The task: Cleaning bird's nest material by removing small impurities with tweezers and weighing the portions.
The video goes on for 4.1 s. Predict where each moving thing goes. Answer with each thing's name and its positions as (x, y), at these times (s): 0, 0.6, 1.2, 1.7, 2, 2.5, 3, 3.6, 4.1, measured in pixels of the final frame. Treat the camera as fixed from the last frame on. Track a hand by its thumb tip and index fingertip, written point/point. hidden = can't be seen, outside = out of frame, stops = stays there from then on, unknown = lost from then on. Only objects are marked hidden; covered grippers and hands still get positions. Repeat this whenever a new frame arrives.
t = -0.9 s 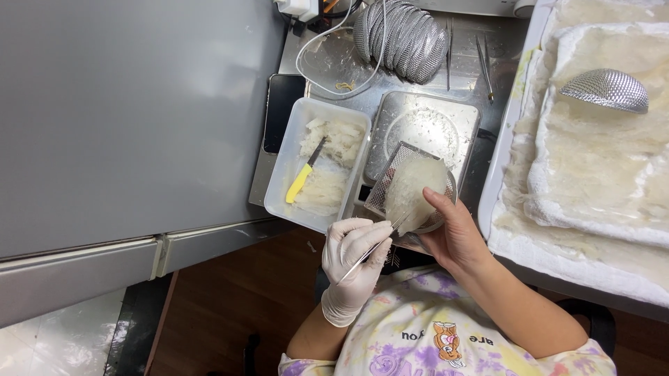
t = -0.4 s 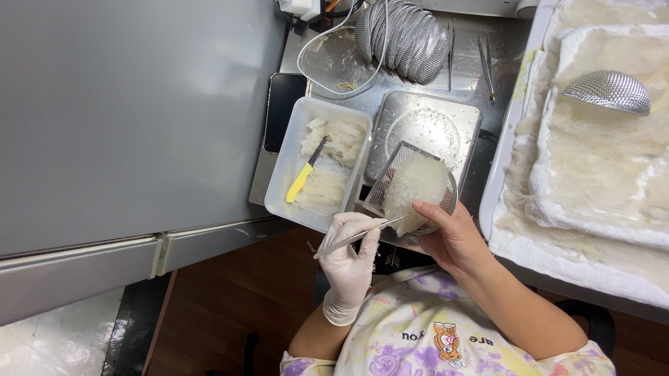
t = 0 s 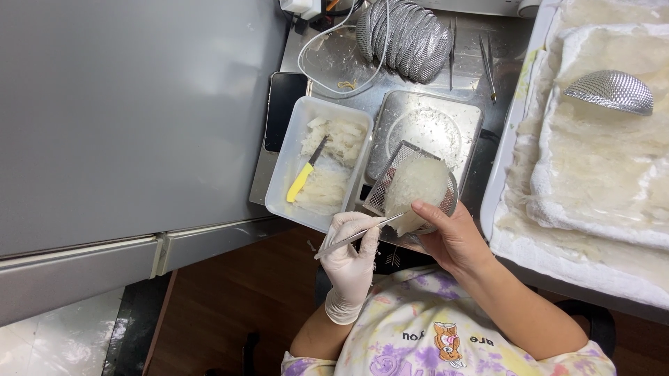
metal tweezers: (360, 234) (369, 243) (373, 235) (363, 235) (298, 189) (298, 187) (303, 195) (318, 198) (284, 186)
wire mesh basket with bird's nest: (416, 191) (418, 191) (419, 192) (427, 186) (450, 184) (452, 178) (446, 177) (441, 179) (431, 183)
left hand: (378, 223)/(378, 221) (392, 234)/(390, 228) (394, 227)/(392, 221) (374, 229)/(372, 222) (309, 185)/(307, 176) (311, 182)/(311, 175) (314, 192)/(315, 184) (329, 189)/(332, 182) (295, 183)/(298, 178)
right hand: (407, 203)/(413, 185) (430, 179)/(422, 177) (420, 186)/(418, 180) (443, 177)/(432, 170) (475, 183)/(469, 158) (474, 181)/(468, 153) (465, 178)/(460, 151) (461, 181)/(455, 154) (453, 181)/(445, 158)

